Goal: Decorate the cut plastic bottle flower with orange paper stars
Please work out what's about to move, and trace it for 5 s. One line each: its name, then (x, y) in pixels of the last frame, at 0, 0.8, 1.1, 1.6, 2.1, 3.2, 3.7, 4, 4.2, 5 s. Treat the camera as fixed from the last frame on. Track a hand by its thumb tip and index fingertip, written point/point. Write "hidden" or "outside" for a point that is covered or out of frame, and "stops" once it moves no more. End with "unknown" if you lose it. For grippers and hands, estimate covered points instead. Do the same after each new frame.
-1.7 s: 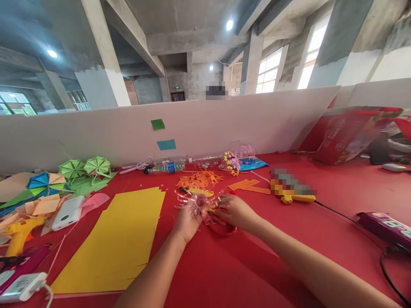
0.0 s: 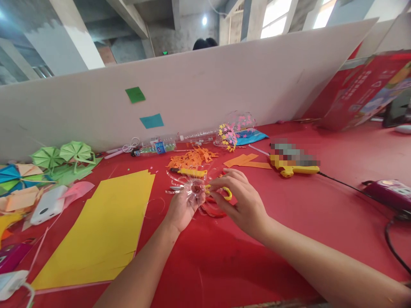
right hand: (217, 190)/(209, 189) (214, 193)/(205, 195) (214, 193)/(207, 197) (212, 195)/(206, 190) (212, 193)/(206, 192) (216, 195)/(213, 203) (214, 194)/(214, 201) (215, 195)/(208, 199) (216, 194)/(212, 200) (216, 194)/(210, 193)

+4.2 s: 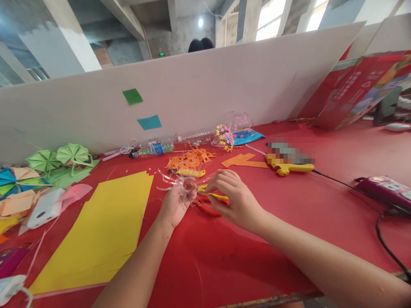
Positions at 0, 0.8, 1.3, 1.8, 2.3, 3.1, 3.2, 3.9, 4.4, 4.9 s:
clear cut plastic bottle flower: (188, 185) (189, 186) (188, 189) (187, 194) (189, 194) stops
left hand: (186, 179)/(191, 180) (188, 180)/(192, 181) (189, 179)/(193, 185) (190, 179)/(189, 194) (195, 184)/(191, 193) stops
right hand: (213, 194)/(209, 200) (213, 193)/(207, 192) (219, 193)/(211, 193) (217, 195)/(209, 196) (209, 198)/(203, 195) (209, 198)/(202, 200) (208, 198)/(203, 201) (210, 195)/(208, 203) (209, 199)/(199, 198) (213, 199)/(207, 204)

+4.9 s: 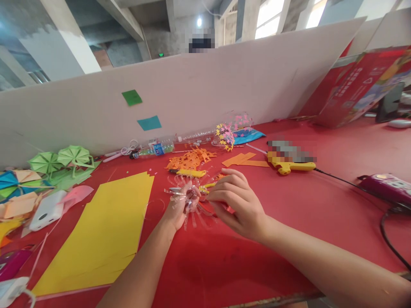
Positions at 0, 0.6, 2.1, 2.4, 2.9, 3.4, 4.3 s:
left hand: (195, 182)/(194, 195) (188, 178)/(191, 192) (188, 178)/(191, 190) (189, 180)/(190, 190) (190, 182)/(191, 183) stops
right hand: (214, 200)/(208, 205) (207, 196)/(207, 197) (208, 198)/(207, 204) (208, 195)/(205, 198) (218, 187)/(213, 190) (212, 190)/(211, 190) (210, 192)/(208, 195)

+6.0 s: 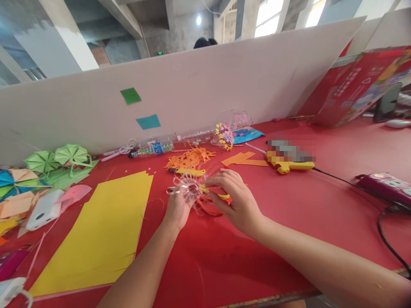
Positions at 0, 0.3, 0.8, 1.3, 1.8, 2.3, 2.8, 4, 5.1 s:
right hand: (211, 190)/(205, 189) (211, 191)/(205, 188) (213, 190)/(204, 190) (213, 189)/(208, 183) (222, 190)/(211, 190) (214, 185)/(215, 184) (212, 188)/(207, 189) (210, 191)/(204, 194) (205, 194)/(204, 189)

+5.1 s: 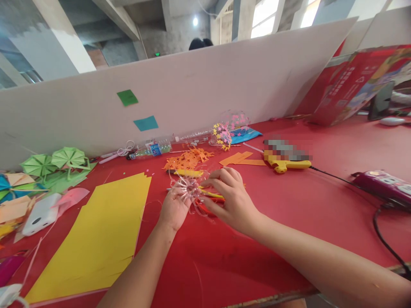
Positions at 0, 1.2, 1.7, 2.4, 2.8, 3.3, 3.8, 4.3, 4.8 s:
left hand: (187, 189)/(186, 183) (188, 191)/(186, 183) (185, 191)/(183, 183) (203, 194)/(194, 183) (199, 189)/(189, 180) (199, 190)/(191, 182) (203, 191)/(193, 183) stops
right hand: (202, 195)/(201, 190) (209, 192)/(207, 193) (212, 192)/(209, 187) (221, 181)/(214, 179) (217, 195)/(204, 198) (213, 187)/(209, 189) (208, 191)/(208, 187) (209, 191)/(202, 188) (209, 192)/(201, 186)

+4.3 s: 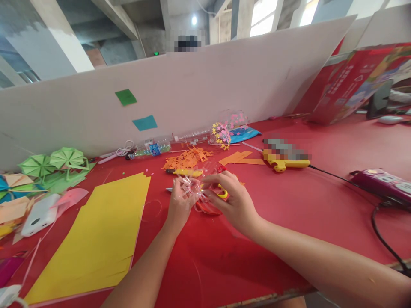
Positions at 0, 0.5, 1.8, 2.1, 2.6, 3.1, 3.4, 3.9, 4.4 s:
clear cut plastic bottle flower: (194, 187) (194, 187) (189, 185) (190, 185) (190, 186) (190, 186) (189, 185) (184, 184) (187, 187)
right hand: (208, 191)/(201, 187) (208, 192)/(200, 186) (206, 190)/(201, 193) (205, 191)/(200, 194) (208, 188)/(204, 190) (213, 186)/(211, 186) (212, 186)/(208, 183) (207, 203)/(198, 203) (207, 190)/(205, 185)

